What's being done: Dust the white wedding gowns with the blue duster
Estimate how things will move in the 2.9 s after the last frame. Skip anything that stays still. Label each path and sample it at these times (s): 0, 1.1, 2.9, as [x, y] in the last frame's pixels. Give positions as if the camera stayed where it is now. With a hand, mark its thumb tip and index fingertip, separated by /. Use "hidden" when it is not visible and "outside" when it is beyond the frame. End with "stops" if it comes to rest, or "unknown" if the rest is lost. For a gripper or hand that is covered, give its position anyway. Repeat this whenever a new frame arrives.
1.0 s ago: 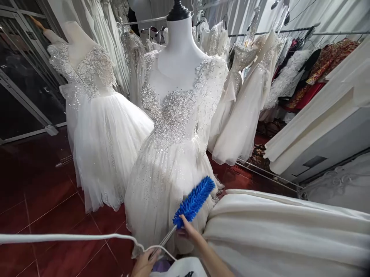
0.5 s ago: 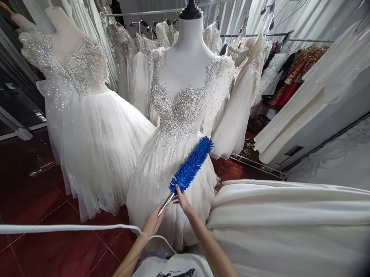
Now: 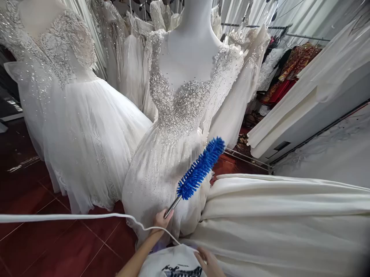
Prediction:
blue microfiber duster: [197, 174] [195, 157] [195, 167]
right hand: [198, 253]/[196, 259] [166, 271]/outside [196, 236]/[192, 235]

